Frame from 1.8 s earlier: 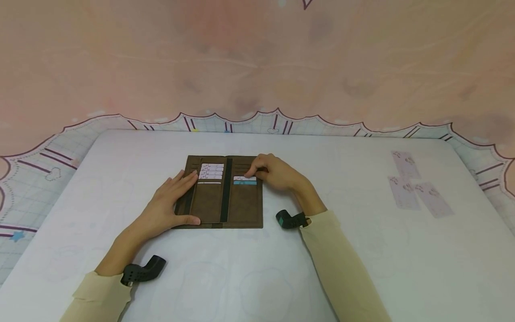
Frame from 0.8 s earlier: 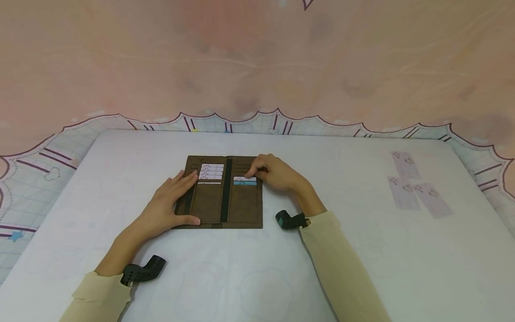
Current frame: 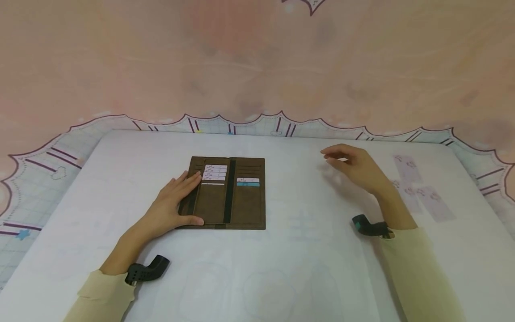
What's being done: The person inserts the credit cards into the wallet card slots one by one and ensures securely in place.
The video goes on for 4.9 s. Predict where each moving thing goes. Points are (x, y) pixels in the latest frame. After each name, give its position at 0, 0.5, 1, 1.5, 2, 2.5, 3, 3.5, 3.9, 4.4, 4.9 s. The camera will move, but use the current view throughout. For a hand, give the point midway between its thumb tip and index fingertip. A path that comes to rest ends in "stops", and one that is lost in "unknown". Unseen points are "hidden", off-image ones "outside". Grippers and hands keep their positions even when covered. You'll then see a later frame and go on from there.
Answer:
pale pink patterned card: (410, 197) (410, 197) (410, 197) (410, 197) (404, 195) (402, 195) (402, 194) (400, 194) (388, 189) (361, 171) (334, 162)
right hand: (318, 158) (370, 174) (393, 185) (399, 190) (391, 194) (394, 193) (392, 191) (395, 182) (386, 175) (359, 157) (335, 150)

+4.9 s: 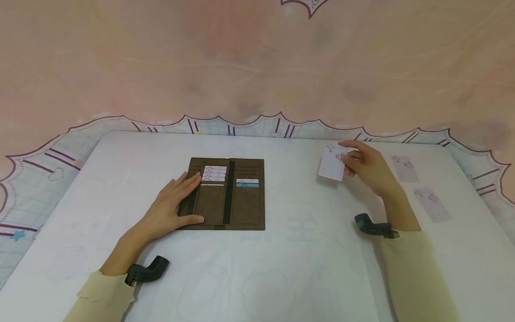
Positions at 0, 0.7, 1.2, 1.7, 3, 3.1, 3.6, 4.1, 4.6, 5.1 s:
pale pink patterned card: (333, 162) (297, 155) (277, 153) (262, 153) (251, 163) (251, 164) (249, 166) stops
right hand: (334, 151) (298, 145) (278, 143) (265, 143) (253, 153) (252, 153) (250, 155) stops

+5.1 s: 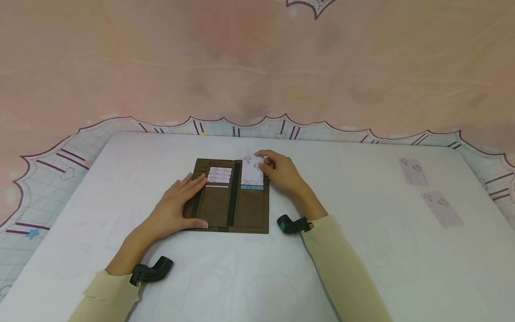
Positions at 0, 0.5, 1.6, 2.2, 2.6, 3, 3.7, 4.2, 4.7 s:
right hand: (252, 160) (253, 162) (252, 166) (252, 168) (252, 169) (252, 169) (251, 171) stops

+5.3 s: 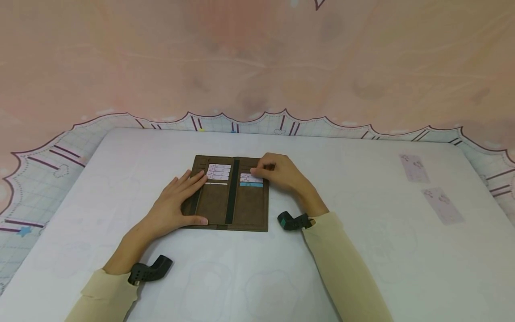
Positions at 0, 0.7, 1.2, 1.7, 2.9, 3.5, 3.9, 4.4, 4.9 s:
right hand: (250, 174) (252, 170) (253, 170) (254, 170) (271, 156) (358, 140) (396, 147) (412, 157) (408, 158)

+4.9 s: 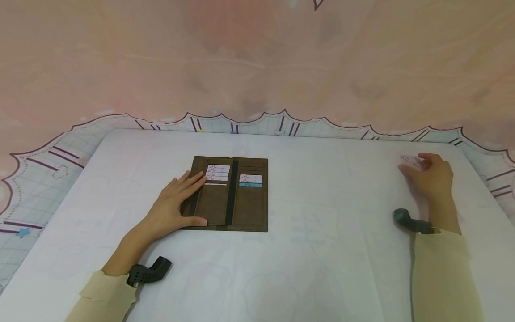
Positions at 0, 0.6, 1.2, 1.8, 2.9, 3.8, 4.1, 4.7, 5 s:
pale pink patterned card: (413, 165) (409, 163) (406, 163) (406, 163) (387, 157) (361, 152) (344, 146) (306, 144) (293, 145)
right hand: (408, 159) (406, 158) (400, 157) (401, 156) (384, 141) (360, 140) (343, 133) (308, 134) (294, 133)

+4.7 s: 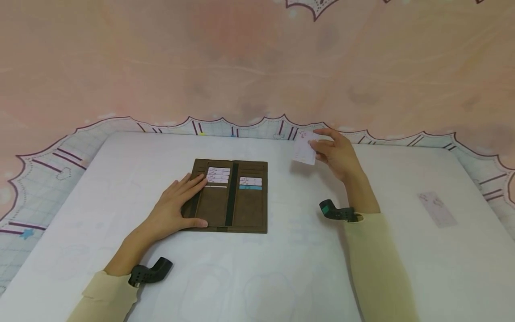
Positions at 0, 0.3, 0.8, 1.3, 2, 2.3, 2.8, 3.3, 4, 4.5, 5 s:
pale pink patterned card: (305, 148) (293, 148) (272, 151) (262, 155) (256, 159) (256, 160) (254, 162) (253, 162) (252, 163) stops
right hand: (306, 137) (293, 137) (274, 140) (265, 145) (259, 150) (259, 151) (257, 153) (255, 154) (253, 155) (251, 158) (252, 160)

